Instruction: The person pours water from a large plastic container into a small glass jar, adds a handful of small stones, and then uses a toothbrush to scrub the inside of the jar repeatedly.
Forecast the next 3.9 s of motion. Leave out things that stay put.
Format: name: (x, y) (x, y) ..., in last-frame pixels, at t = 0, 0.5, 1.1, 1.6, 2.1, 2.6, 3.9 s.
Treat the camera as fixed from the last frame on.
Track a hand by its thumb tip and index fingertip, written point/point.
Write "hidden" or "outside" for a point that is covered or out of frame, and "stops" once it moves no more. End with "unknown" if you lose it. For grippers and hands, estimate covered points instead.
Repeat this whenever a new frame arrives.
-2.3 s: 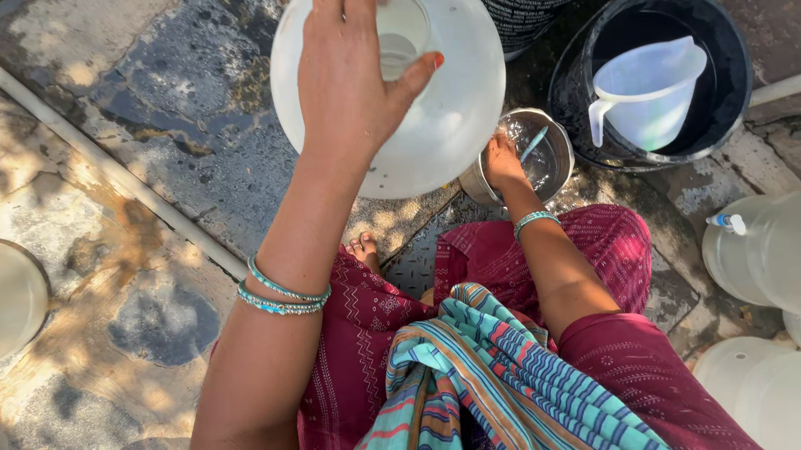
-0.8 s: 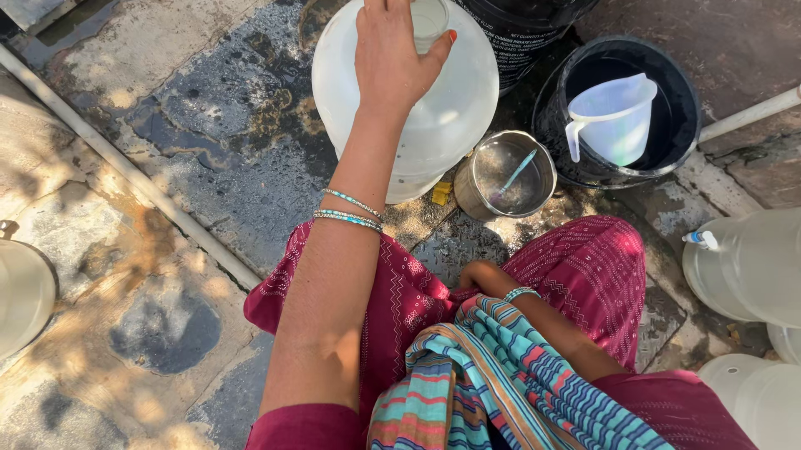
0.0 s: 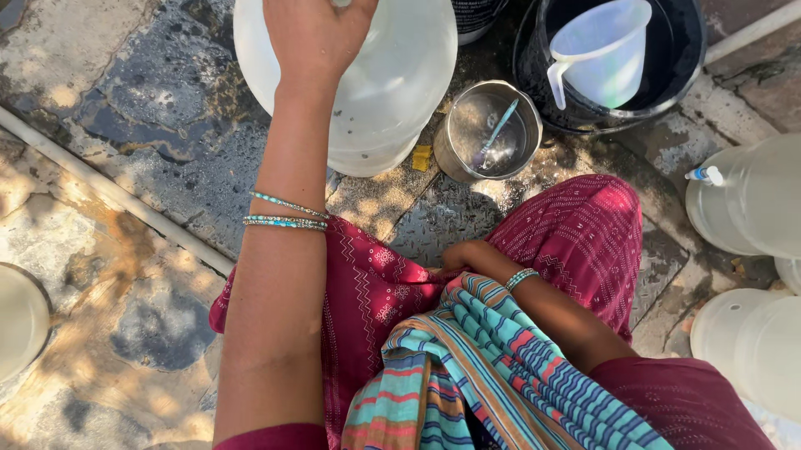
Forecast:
large translucent plastic water jug: hidden hidden (372, 59) (363, 18) (381, 33) (381, 47) (394, 72)
handful of small stones: hidden hidden hidden hidden (467, 147) (510, 118) outside
right hand: (436, 283)/(453, 276) (426, 269)/(447, 271) (466, 126)/(469, 107) (441, 135)/(452, 117) (464, 116)/(454, 117) (530, 102)/(524, 101) outside

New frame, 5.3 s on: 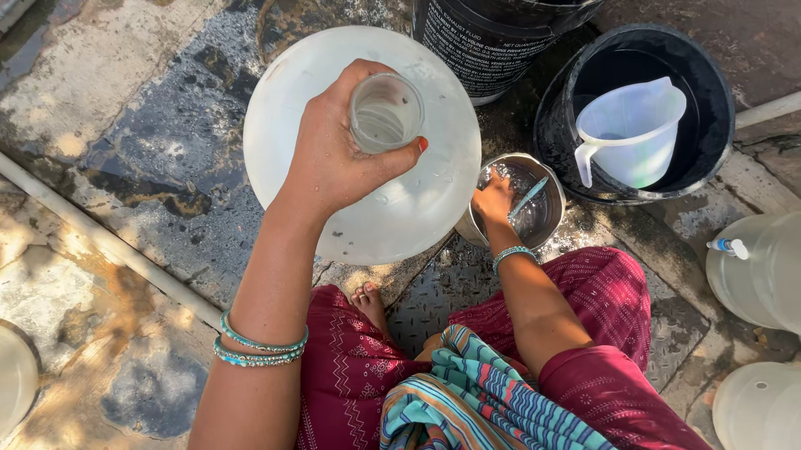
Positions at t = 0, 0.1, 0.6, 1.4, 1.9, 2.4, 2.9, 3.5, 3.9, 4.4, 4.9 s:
large translucent plastic water jug: (363, 145) (366, 140) (405, 146) (437, 176) (438, 180) (437, 184) (436, 180) (433, 176) (431, 175) (394, 172) (347, 158)
handful of small stones: hidden hidden (480, 218) (580, 183) (644, 114) (635, 106) (629, 113) (624, 115) (629, 124) hidden hidden
left hand: (417, 149)/(399, 89) (427, 146)/(409, 86) (480, 145)/(471, 81) (544, 163)/(532, 104) (579, 164)/(568, 129) (595, 151)/(571, 131) (590, 158)/(569, 127) (587, 160)/(564, 122) (584, 152)/(561, 121) (485, 143)/(461, 96) (406, 127)/(382, 85)
right hand: (465, 181)/(490, 166) (462, 188)/(480, 173) (476, 187)/(463, 186) (608, 155)/(601, 157) (720, 70)/(690, 73) (710, 65)/(657, 71) (703, 72)/(641, 97) (740, 82)/(632, 78) (745, 94)/(626, 70) (528, 146)/(524, 149) (468, 199)/(490, 180)

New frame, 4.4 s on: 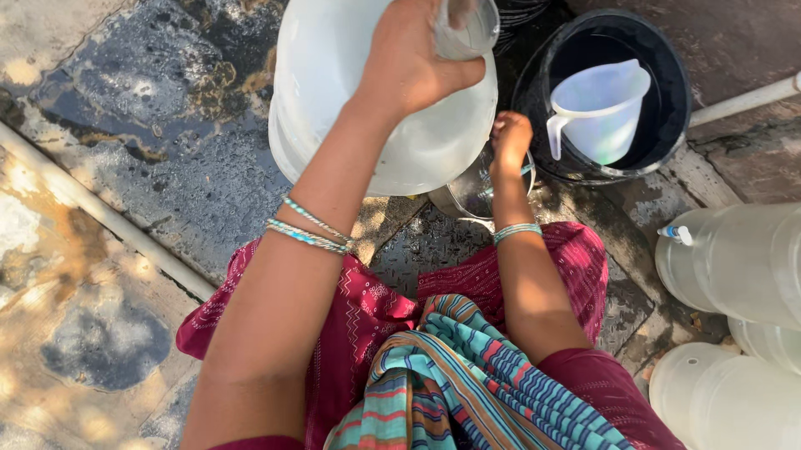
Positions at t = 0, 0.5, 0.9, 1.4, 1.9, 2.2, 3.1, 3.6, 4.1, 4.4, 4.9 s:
large translucent plastic water jug: (383, 90) (336, 68) (334, 81) (352, 96) (398, 119) (400, 128) (401, 123) (404, 121) (412, 121) (403, 131) (405, 115)
purple and teal toothbrush: (506, 182) (506, 182) (494, 194) (536, 161) (578, 72) (608, 82) (453, 88) (458, 90) (462, 83) (522, 59) (443, 40)
left hand: (476, 68)/(457, 13) (399, 42)/outside (403, 35)/(376, 2) (402, 49)/outside (472, 119)/(460, 53) (470, 117)/(464, 57) (459, 131)/(464, 55) (463, 130)/(471, 50) (465, 127)/(473, 59) (460, 127)/(465, 72) (471, 83)/(451, 10)
right hand: (512, 107)/(508, 110) (449, 161)/(472, 145) (506, 190)/(500, 186) (541, 175)/(554, 164) (590, 105)/(606, 94) (628, 48)/(636, 55) (449, 4)/(466, 33) (466, 1)/(480, 35) outside/(484, 28) outside/(542, 18) (441, 4)/(440, 19)

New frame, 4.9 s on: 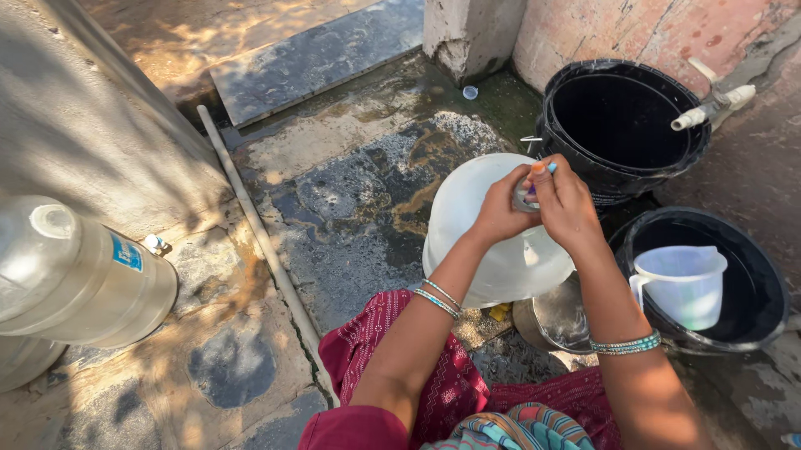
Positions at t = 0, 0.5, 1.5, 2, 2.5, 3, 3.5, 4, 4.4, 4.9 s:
purple and teal toothbrush: (534, 185) (538, 201) (543, 212) (548, 209) (539, 217) (544, 206) (558, 201) (570, 204) (567, 205) (579, 204)
left hand: (552, 217)/(543, 173) (553, 247)/(559, 199) (550, 252)/(564, 206) (548, 253)/(565, 211) (546, 254)/(555, 213) (552, 248)/(567, 204) (548, 251)/(564, 212) (546, 253)/(561, 219) (540, 253)/(554, 222) (536, 252)/(553, 222)
right hand: (536, 167)/(535, 176) (550, 171)/(545, 178) (560, 170)/(555, 178) (572, 168)/(565, 182) (539, 187)/(541, 195) (587, 172)/(567, 186) (585, 165)/(569, 184) (591, 167)/(580, 185) (589, 183)/(582, 195) (602, 182)/(593, 197)

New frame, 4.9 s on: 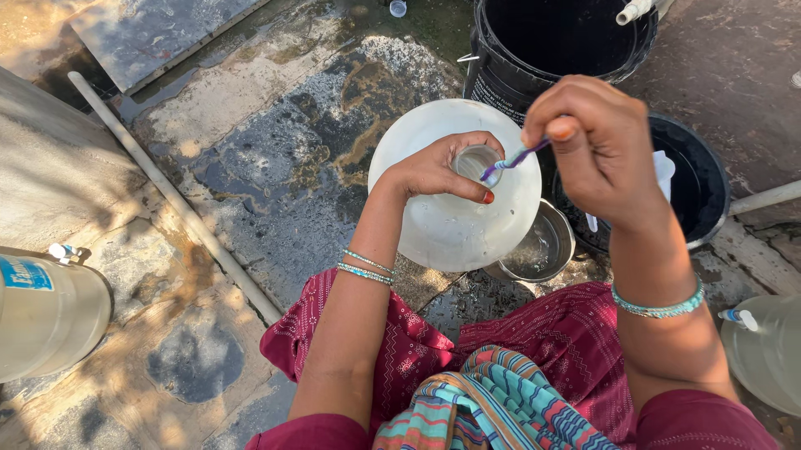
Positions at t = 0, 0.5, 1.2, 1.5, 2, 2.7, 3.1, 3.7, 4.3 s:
purple and teal toothbrush: (522, 155) (477, 164) (484, 163) (487, 156) (472, 157) (473, 125) (479, 138) (495, 150) (504, 167)
left hand: (485, 203)/(500, 165) (486, 200)/(486, 169) (489, 203)/(507, 146) (488, 202)/(498, 156) (483, 196)/(489, 149) (485, 165)/(472, 110) (458, 182)/(478, 115) (457, 190)/(492, 144) (455, 210)/(493, 155)
right hand: (546, 127)/(537, 141) (470, 134)/(473, 143) (503, 128)/(495, 135) (483, 130)/(482, 141) (449, 128)/(462, 138) (487, 83)/(478, 101) (483, 103)/(478, 121) (510, 117)/(503, 128) (536, 140)/(525, 153)

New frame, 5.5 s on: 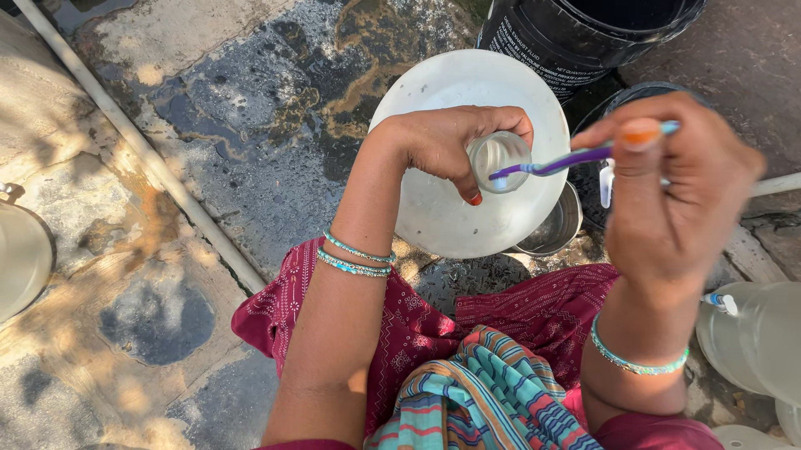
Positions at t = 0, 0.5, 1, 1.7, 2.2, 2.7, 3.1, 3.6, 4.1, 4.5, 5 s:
large translucent plastic water jug: (469, 154) (465, 155) (467, 158) (469, 159) (473, 160) (479, 154) (489, 144) (494, 147) (487, 148) (482, 154) (478, 148)
purple and teal toothbrush: (576, 157) (539, 155) (555, 153) (523, 162) (527, 161) (509, 144) (544, 118) (561, 122) (552, 104) (542, 135) (613, 107)
left hand: (470, 208)/(528, 144) (469, 209)/(529, 144) (468, 210)/(528, 147) (472, 213)/(532, 140) (474, 215)/(530, 136) (486, 203)/(502, 154) (514, 179)/(546, 94) (520, 172)/(551, 101) (526, 159)/(539, 87) (520, 131)/(540, 113) (528, 78)/(537, 115)
right hand: (614, 112)/(585, 138) (556, 117)/(550, 136) (584, 109)/(570, 131) (526, 134)/(540, 142) (528, 134)/(533, 136) (496, 122)/(509, 121) (592, 58)/(555, 91) (591, 85)/(565, 105) (582, 73)/(557, 81) (564, 117)/(549, 118) (667, 92)/(629, 106)

